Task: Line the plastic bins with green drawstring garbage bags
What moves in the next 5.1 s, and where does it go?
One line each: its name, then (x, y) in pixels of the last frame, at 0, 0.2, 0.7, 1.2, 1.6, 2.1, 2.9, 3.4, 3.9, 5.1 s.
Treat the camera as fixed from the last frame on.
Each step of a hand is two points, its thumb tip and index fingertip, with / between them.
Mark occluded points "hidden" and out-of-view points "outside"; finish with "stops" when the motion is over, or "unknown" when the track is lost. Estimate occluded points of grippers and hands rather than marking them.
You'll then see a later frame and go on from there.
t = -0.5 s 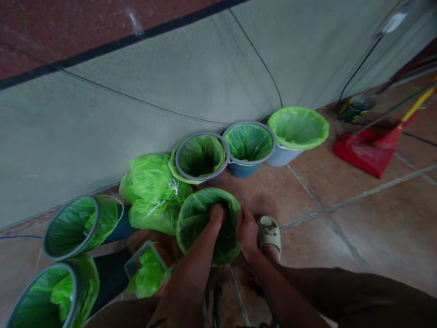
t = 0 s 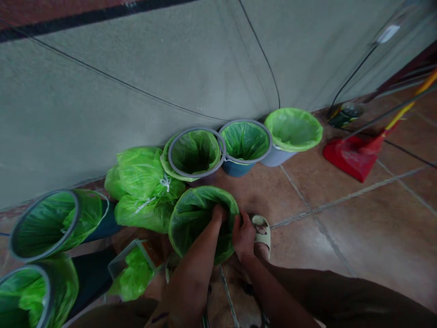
green drawstring garbage bag: (202, 224) (203, 224) (207, 227) (210, 228) (212, 229) (213, 229) (214, 231) (212, 226) (211, 230) (213, 232)
dark blue plastic bin: (203, 230) (204, 229) (207, 231) (210, 232) (212, 232) (213, 233) (214, 235) (212, 231) (211, 234) (213, 235)
right hand: (238, 216)/(237, 211) (239, 216)/(238, 211) (231, 195)/(229, 191) unknown

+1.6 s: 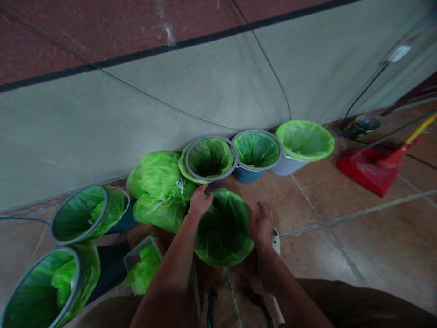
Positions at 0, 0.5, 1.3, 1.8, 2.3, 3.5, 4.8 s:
left hand: (211, 194)/(208, 186) (208, 196)/(212, 197) (220, 192)/(218, 193) (209, 199)/(204, 185) (204, 197)/(207, 197) (212, 197)/(213, 195) (226, 216)/(226, 214)
right hand: (250, 207)/(256, 204) (234, 196)/(232, 197) (228, 192)/(228, 195) (240, 204)/(240, 201) unknown

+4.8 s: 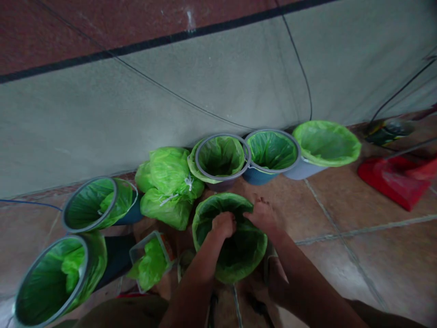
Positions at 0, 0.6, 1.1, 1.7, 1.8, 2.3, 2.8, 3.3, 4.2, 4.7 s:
green drawstring garbage bag: (230, 239) (232, 238) (235, 240) (234, 239) (233, 239) (235, 235) (236, 237) (230, 237) (236, 231) (236, 232)
dark blue plastic bin: (230, 241) (233, 240) (236, 243) (234, 242) (234, 241) (234, 238) (236, 239) (230, 239) (236, 234) (235, 234)
left hand: (235, 218)/(235, 216) (202, 214)/(201, 211) (208, 224)/(197, 204) (213, 202)/(213, 198) (215, 203)/(216, 194) (206, 194)/(205, 192) (216, 204)/(215, 200) (210, 203)/(209, 197) (218, 189)/(221, 188) (216, 200)/(216, 195)
right hand: (245, 212)/(253, 195) (227, 197)/(224, 194) (236, 202)/(229, 192) (232, 197)/(230, 197) (234, 198)/(233, 198) (258, 220)/(271, 210) (234, 197)/(232, 196) (240, 201)/(240, 200) (250, 193)/(246, 189) (239, 195)/(237, 196)

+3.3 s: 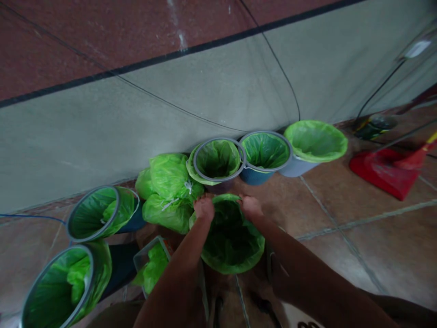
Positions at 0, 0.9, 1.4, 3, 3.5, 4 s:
gray plastic bin rim ring: (219, 159) (219, 159) (219, 159) (222, 160) (241, 226) (234, 222)
left hand: (210, 205)/(209, 199) (216, 191)/(219, 189) (216, 201)/(216, 197) unknown
right hand: (238, 201)/(239, 200) (247, 192)/(244, 189) (237, 195)/(236, 196) (236, 167)/(235, 171) (276, 226)/(278, 234) (268, 221)/(266, 221)

